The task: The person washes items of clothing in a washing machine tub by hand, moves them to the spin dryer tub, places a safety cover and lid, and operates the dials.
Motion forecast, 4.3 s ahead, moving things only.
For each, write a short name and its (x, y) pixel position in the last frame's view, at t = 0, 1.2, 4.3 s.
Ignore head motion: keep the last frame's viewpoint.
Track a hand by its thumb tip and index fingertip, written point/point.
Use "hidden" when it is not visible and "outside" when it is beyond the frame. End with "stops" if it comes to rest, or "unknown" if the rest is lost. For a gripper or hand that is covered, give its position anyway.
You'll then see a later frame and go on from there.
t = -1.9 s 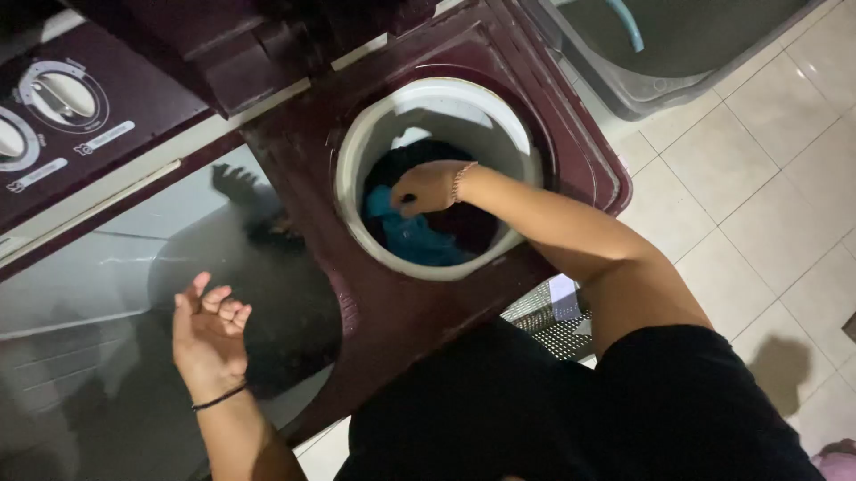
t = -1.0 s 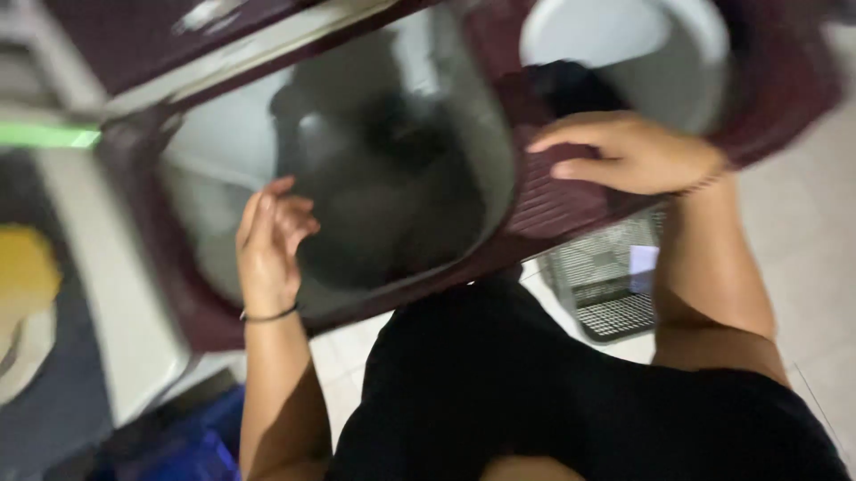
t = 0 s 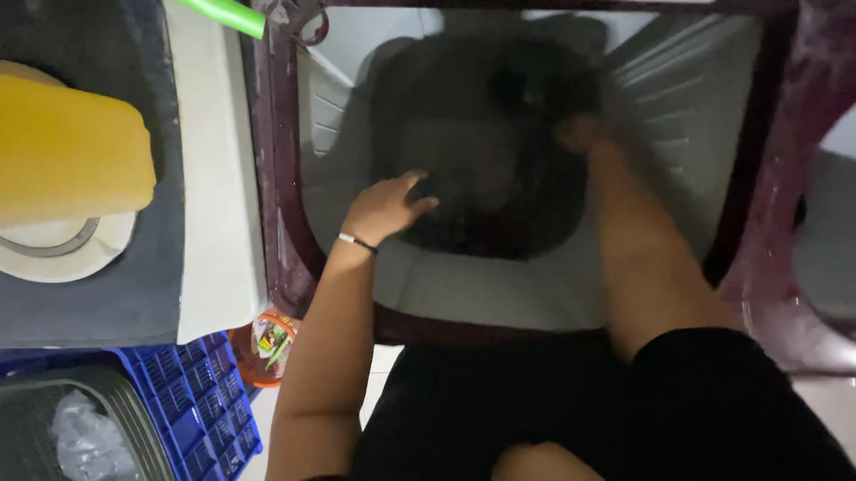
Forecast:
dark green garment with yellow print: (538, 94) (552, 104) (462, 133)
left hand: (433, 203)/(421, 175) (447, 180)/(435, 153) (449, 116)/(450, 95)
right hand: (548, 138)/(559, 129) (566, 146)/(573, 137) outside

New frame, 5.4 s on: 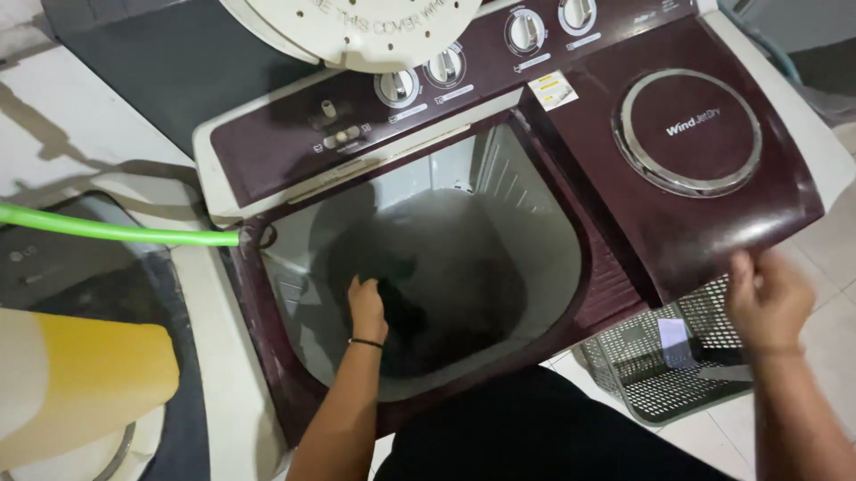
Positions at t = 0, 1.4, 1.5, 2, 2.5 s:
dark green garment with yellow print: (396, 294) (387, 295) (386, 294) (386, 305) (378, 306)
white and silver control dial: (524, 31) (511, 10) (512, 9) (514, 14) (514, 22)
left hand: (373, 278)/(377, 264) (359, 279)/(361, 264) (358, 279)/(359, 265) (352, 283)/(353, 269) (344, 272)/(340, 264)
right hand: (728, 257)/(731, 265) (525, 33)/(516, 6) (517, 30)/(520, 5) (504, 31)/(526, 16) (665, 146)/(688, 124)

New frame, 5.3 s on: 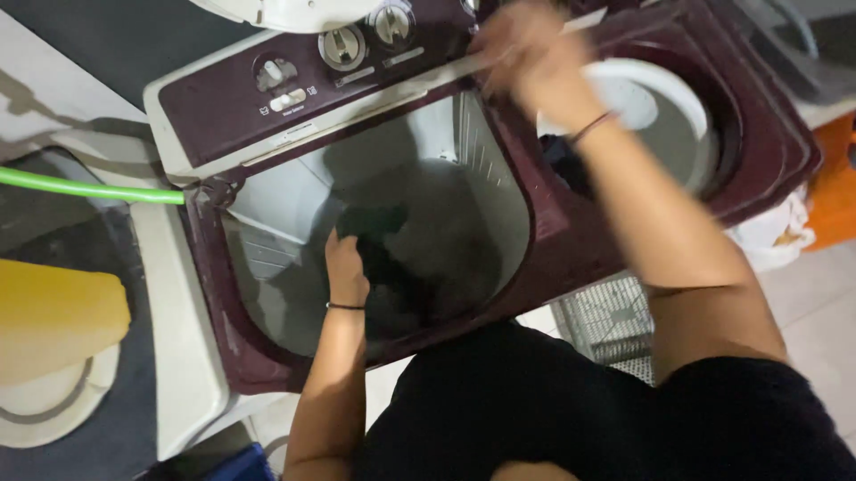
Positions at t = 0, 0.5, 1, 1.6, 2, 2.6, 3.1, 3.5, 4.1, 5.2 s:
dark green garment with yellow print: (374, 247) (350, 219) (366, 216) (383, 238) (385, 227) (387, 249) (381, 227) (383, 229) (424, 218) (399, 216)
left hand: (355, 232)/(357, 212) (307, 203)/(317, 190) (325, 225)/(326, 234) (381, 249)/(379, 222) (363, 226)/(359, 226) (358, 221)/(378, 213) (311, 227)/(327, 216) (334, 228)/(351, 208) (434, 247)/(422, 228) (366, 230)/(354, 219)
right hand: (491, 63)/(499, 60) (419, 222)/(413, 215) (405, 183)/(410, 194) (384, 222)/(380, 210) (399, 204)/(399, 199) (425, 250)/(404, 221) (422, 176)/(427, 181) (407, 243)/(403, 221) (436, 179)/(424, 185) (428, 187)/(415, 174)

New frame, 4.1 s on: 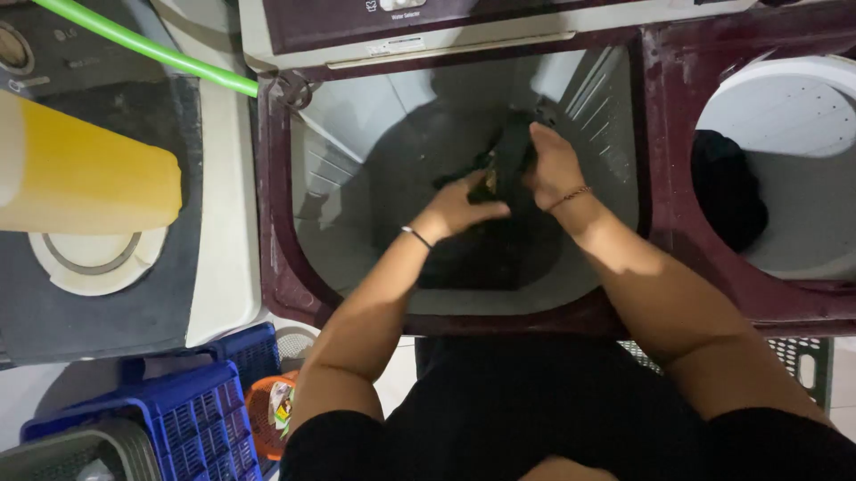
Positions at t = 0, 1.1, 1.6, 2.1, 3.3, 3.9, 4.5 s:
dark green garment with yellow print: (502, 167) (480, 160) (483, 153) (472, 148) (505, 128) (514, 160) (544, 120)
left hand: (500, 205)/(493, 175) (437, 163)/(430, 146) (429, 163)/(423, 146) (393, 128)/(386, 118) (368, 107)/(362, 83) (466, 204)/(470, 127) (469, 157)/(468, 132)
right hand: (536, 128)/(518, 130) (526, 139)/(517, 116) (572, 105)/(558, 97) (579, 84)/(580, 84) (674, 45)/(681, 26) (534, 152)/(546, 103) (604, 105)/(625, 69)

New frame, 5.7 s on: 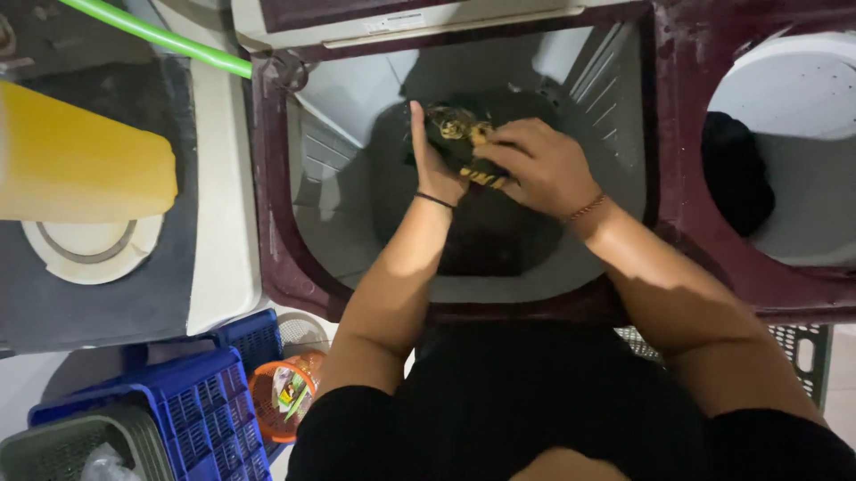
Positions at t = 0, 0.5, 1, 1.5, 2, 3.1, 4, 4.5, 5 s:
dark green garment with yellow print: (457, 140) (456, 138) (454, 145) (457, 143) (470, 137) (548, 97) (523, 139) (545, 177) (503, 157)
left hand: (411, 108)/(461, 112) (427, 109)/(444, 105) (432, 125)/(453, 118) (452, 125)/(469, 124) (464, 124)/(481, 128) (543, 178)/(520, 138) (489, 121)/(525, 168) (539, 184)/(548, 190) (478, 160)/(472, 126)
right hand: (493, 170)/(476, 149) (512, 159)/(508, 123) (497, 162)/(490, 105) (494, 190)/(492, 168) (494, 197)/(492, 191) (526, 95)/(537, 78) (643, 55)/(536, 26) (583, 119)/(602, 89) (541, 134)/(576, 88)

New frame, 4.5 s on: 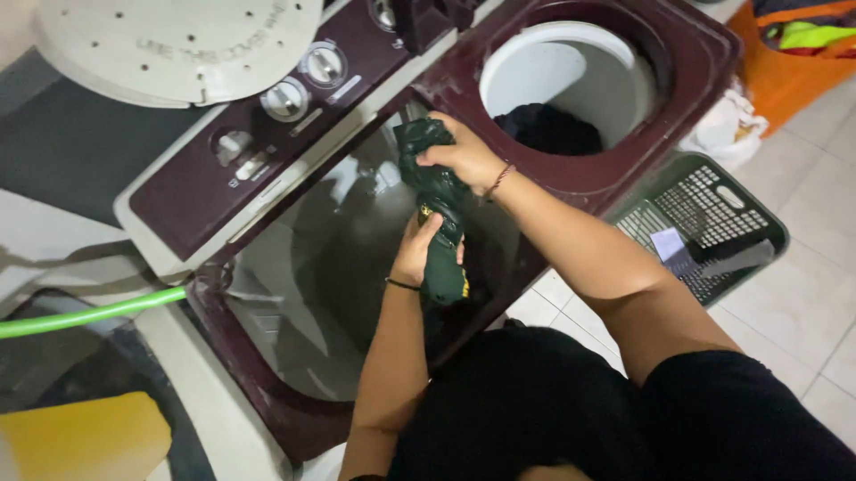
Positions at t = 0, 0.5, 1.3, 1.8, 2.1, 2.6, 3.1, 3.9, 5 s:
dark green garment with yellow print: (436, 207) (403, 220) (430, 255) (460, 248) (464, 240) (486, 138) (615, 74) hidden hidden
left hand: (435, 213)/(449, 213) (397, 238)/(375, 223) (355, 323)/(373, 294) (421, 266)/(430, 267) (503, 245)/(497, 264) (380, 273)/(373, 250) (390, 266)/(392, 259) (386, 294)/(382, 287) (370, 313)/(353, 309)
right hand: (420, 159)/(415, 137) (397, 184)/(392, 148) (439, 218)/(426, 186) (438, 224)/(425, 202) (446, 243)/(431, 223) (503, 118)/(484, 90) (613, 71)/(613, 48) (601, 143)/(584, 139) (433, 287)/(429, 278)

